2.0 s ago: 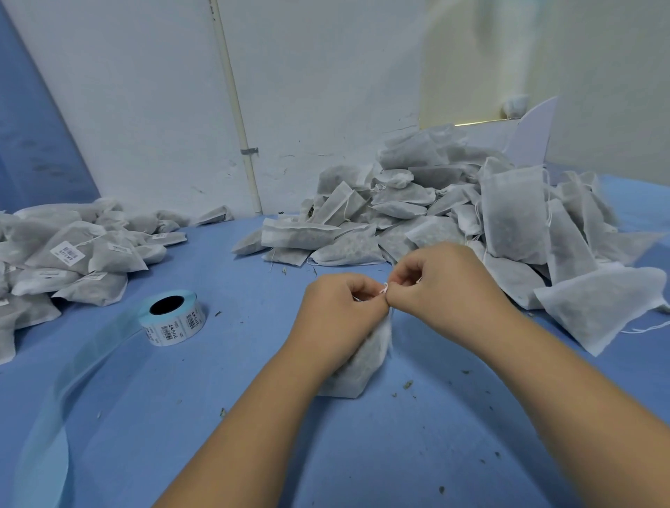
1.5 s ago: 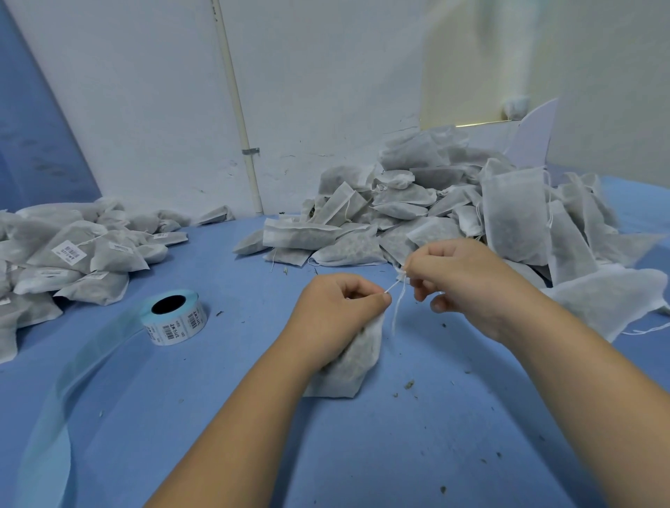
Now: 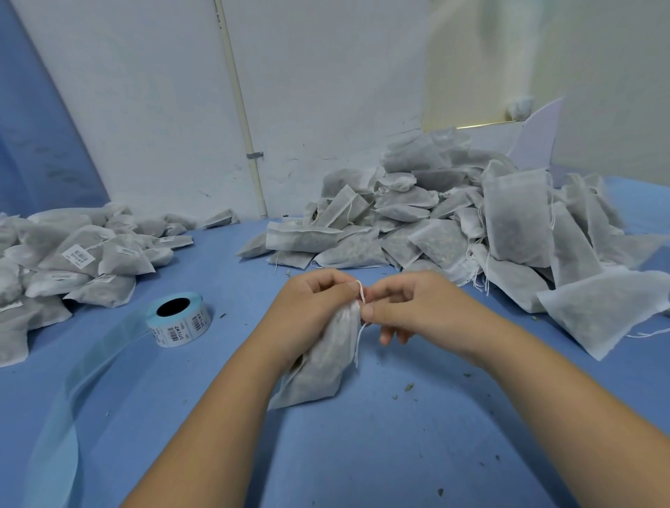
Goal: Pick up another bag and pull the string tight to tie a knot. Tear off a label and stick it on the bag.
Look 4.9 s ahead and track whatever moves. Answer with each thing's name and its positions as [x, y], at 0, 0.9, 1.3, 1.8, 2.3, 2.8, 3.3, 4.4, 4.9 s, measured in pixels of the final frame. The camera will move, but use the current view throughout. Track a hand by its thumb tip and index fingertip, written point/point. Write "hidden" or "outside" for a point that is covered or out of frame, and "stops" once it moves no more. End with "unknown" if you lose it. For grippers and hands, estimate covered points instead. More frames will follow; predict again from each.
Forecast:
white drawstring sachet bag: [326, 356] [329, 351] [325, 331] [307, 324] [242, 312] outside outside [8, 375] [6, 372]
white barcode label: hidden hidden hidden hidden hidden hidden hidden [99, 319] [98, 305]
left hand: [359, 288]/[366, 296] [347, 339]/[342, 348] [319, 290]/[351, 304] [289, 278]/[324, 297] [260, 289]/[264, 296] outside outside [24, 346]/[38, 351] [22, 342]/[32, 349]
right hand: [358, 313]/[354, 308] [400, 264]/[402, 259] [334, 317]/[324, 318] [323, 343]/[303, 330] [274, 353]/[246, 329] [110, 387]/[99, 377] [64, 435]/[75, 432] [90, 402]/[85, 408] [93, 320]/[101, 324]

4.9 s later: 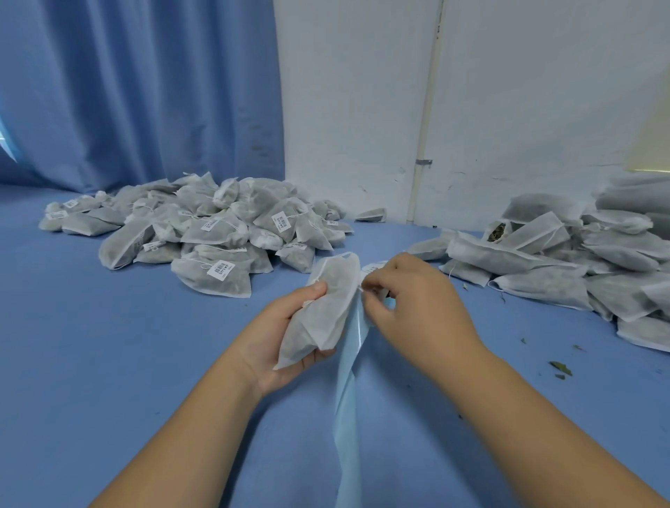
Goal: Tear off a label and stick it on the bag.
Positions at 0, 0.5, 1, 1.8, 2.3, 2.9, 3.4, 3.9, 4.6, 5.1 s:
white drawstring sachet bag: [320, 311] [327, 318] [336, 328] [345, 334] [343, 335] [309, 288] [563, 325] [600, 361] [590, 371] [595, 374]
white barcode label: [370, 274] [377, 282] [385, 287] [394, 289] [391, 312] [477, 321] outside [661, 414] [661, 421] outside
left hand: [331, 290]/[344, 299] [335, 302]/[347, 311] [341, 309]/[353, 324] [350, 316]/[365, 328] [356, 320]/[363, 327] [300, 269]/[318, 268] [564, 308]/[573, 302] [620, 348]/[617, 343] [613, 325]/[590, 335] [586, 335]/[595, 332]
right hand: [367, 287]/[365, 291] [372, 304]/[372, 310] [373, 311]/[384, 328] [374, 308]/[386, 327] [384, 311]/[387, 313] [481, 317]/[481, 325] outside outside/[643, 395] [669, 409]/[657, 417] outside

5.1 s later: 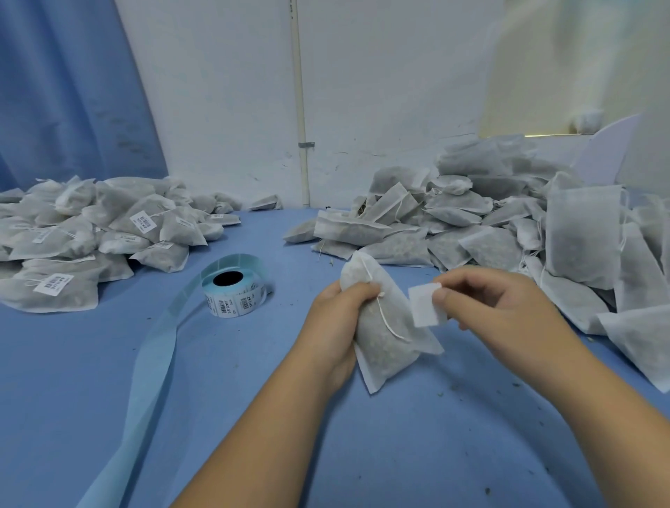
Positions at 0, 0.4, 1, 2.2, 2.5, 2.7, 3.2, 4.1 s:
white drawstring sachet bag: [385, 323] [396, 327] [387, 333] [402, 324] [420, 317] [426, 316] [322, 278] [77, 213]
white barcode label: [427, 305] [425, 288] hidden [401, 312] [421, 316] [427, 306] [326, 280] [81, 199]
left hand: [379, 291]/[384, 286] [392, 295]/[399, 290] [394, 307]/[408, 300] [398, 284]/[410, 299] [416, 285]/[422, 297] [435, 304]/[436, 305] [313, 255]/[326, 274] [60, 270]/[96, 274]
right hand: [434, 293]/[424, 296] [431, 285]/[430, 292] [396, 318]/[392, 314] [401, 333]/[391, 324] [416, 302]/[405, 308] [431, 279]/[416, 302] [309, 302]/[301, 308] [77, 213]/[80, 218]

